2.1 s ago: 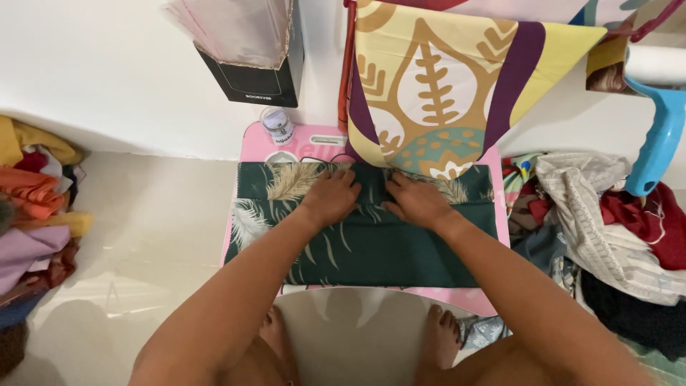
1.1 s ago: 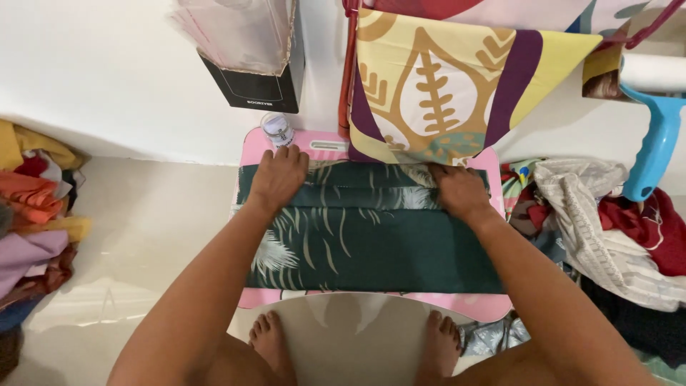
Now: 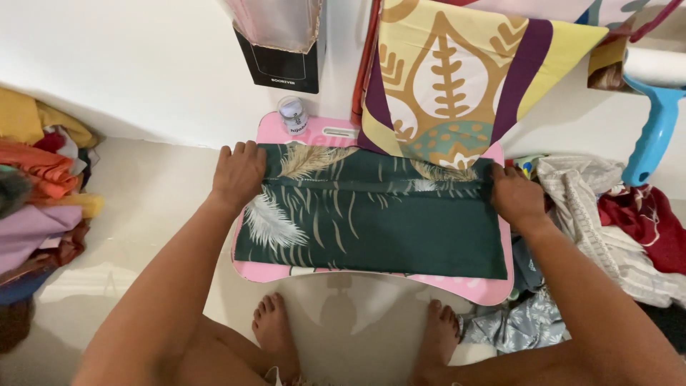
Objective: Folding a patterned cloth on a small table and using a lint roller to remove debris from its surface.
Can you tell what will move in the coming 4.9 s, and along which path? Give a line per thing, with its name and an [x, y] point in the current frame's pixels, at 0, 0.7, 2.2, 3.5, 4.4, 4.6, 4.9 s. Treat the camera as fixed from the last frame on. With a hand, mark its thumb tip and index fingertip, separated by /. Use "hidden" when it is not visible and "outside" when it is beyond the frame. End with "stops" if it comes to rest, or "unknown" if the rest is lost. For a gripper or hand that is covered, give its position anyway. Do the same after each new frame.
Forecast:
left hand: [253, 171]/[255, 157] [270, 188]/[275, 173] [281, 179]/[278, 170] [303, 195]/[293, 174] [372, 172]/[370, 157] [338, 162]/[338, 151] [288, 164]/[288, 153]
right hand: [500, 183]/[499, 171] [488, 189]/[486, 170] [491, 177]/[493, 173] [500, 167]/[495, 168] [503, 156]/[498, 158] [500, 157]/[497, 161] [497, 158]/[494, 162]

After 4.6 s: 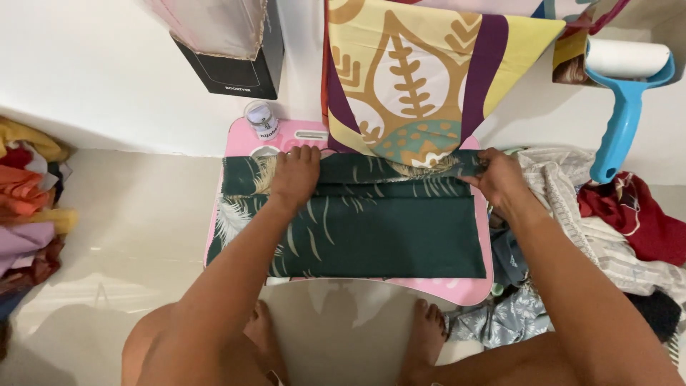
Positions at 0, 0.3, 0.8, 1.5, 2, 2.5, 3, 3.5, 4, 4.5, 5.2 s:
left hand: [314, 163]/[313, 151] [263, 167]/[262, 156] [223, 168]/[226, 148] [232, 210]/[233, 199] [231, 208]/[230, 198] [227, 206]/[226, 198] [215, 197]/[215, 192] [211, 198]/[210, 182] [307, 223]/[309, 208] [345, 228]/[348, 204] [351, 228]/[348, 202]
right hand: [480, 149]/[478, 153] [476, 151]/[475, 154] [483, 159]/[490, 157] [464, 210]/[469, 201] [477, 211]/[474, 192] [466, 207]/[473, 203] [478, 197]/[478, 198] [467, 196]/[476, 183] [393, 221]/[392, 195] [351, 226]/[352, 199] [422, 216]/[438, 190]

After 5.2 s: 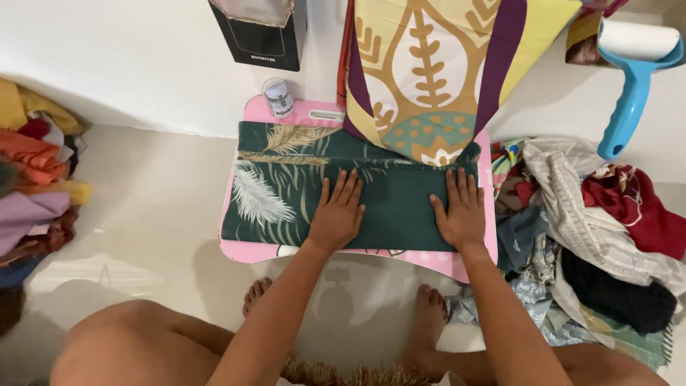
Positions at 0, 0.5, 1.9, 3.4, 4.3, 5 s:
dark green feather-print cloth: [356, 189] [355, 191] [356, 191] [361, 229] [364, 209] [358, 200]
left hand: [363, 204]/[361, 179] [371, 256]/[363, 224] [318, 185]/[315, 172] [252, 324]/[245, 322] [228, 212]/[232, 209] [241, 184]/[236, 173]
right hand: [431, 197]/[448, 173] [431, 198]/[448, 175] [398, 193]/[395, 179] [495, 320]/[491, 314] [504, 221]/[503, 211] [470, 194]/[477, 194]

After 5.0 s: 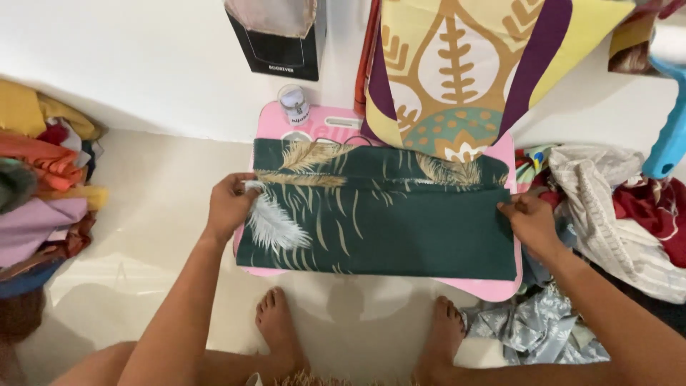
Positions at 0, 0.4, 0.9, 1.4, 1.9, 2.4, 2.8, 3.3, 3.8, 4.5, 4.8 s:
left hand: [258, 193]/[253, 181] [258, 189]/[254, 177] [256, 189]/[249, 174] [260, 205]/[240, 183] [254, 232]/[240, 203] [256, 245]/[241, 208] [255, 253]/[240, 211] [250, 257]/[243, 210] [251, 261]/[245, 220] [341, 224]/[331, 202] [342, 209]/[333, 182]
right hand: [496, 205]/[503, 205] [499, 204]/[506, 205] [492, 206]/[504, 211] [492, 227]/[502, 229] [501, 263]/[516, 257] [506, 274]/[515, 266] [507, 277]/[513, 264] [509, 271]/[515, 271] [501, 274]/[511, 268] [442, 239]/[442, 208] [435, 219]/[440, 191]

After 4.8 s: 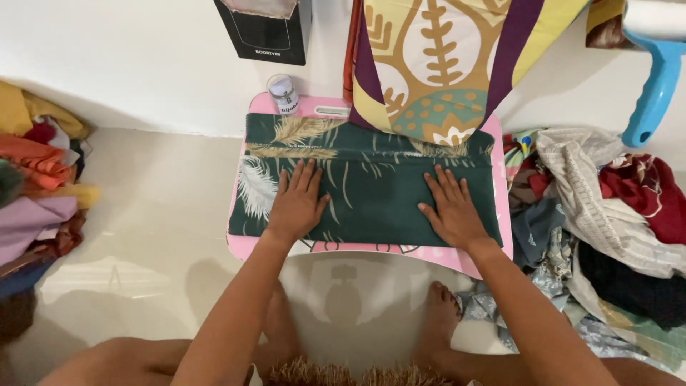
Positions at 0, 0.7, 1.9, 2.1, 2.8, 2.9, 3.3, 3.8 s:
left hand: [330, 196]/[320, 170] [245, 216]/[234, 216] [343, 249]/[345, 236] [346, 255]/[349, 238] [346, 262]/[350, 241] [345, 261]/[351, 239] [341, 262]/[350, 237] [367, 249]/[365, 222]
right hand: [421, 203]/[426, 175] [354, 255]/[354, 210] [357, 266]/[353, 229] [375, 225]/[368, 196] [343, 249]/[345, 229] [346, 261]/[350, 234] [435, 254]/[444, 233] [388, 220]/[393, 196]

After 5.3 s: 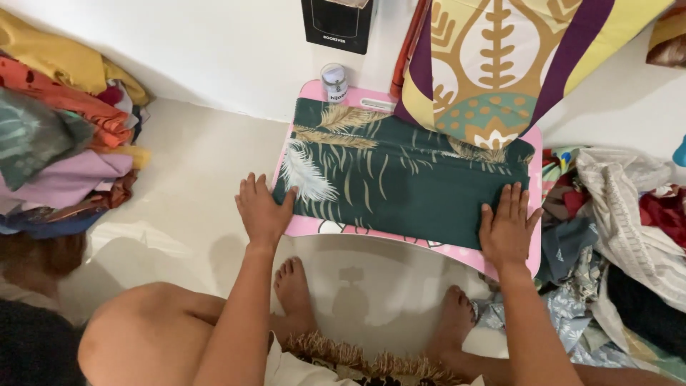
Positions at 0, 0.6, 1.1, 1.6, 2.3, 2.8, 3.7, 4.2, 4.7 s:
dark green feather-print cloth: [405, 177] [405, 176] [407, 178] [406, 177] [405, 180] [409, 179] [407, 177] [405, 179] [388, 192]
left hand: [297, 190]/[264, 178] [283, 192]/[279, 192] [285, 193]/[279, 184] [285, 197]/[277, 185] [293, 185]/[284, 179] [358, 237]/[344, 208] [306, 218]/[288, 201] [311, 214]/[284, 203] [385, 241]/[387, 232]
right hand: [485, 208]/[506, 188] [351, 246]/[360, 212] [305, 240]/[322, 207] [302, 244]/[308, 208] [351, 247]/[376, 203] [380, 251]/[394, 206] [449, 263]/[477, 215] [502, 272]/[563, 222] outside

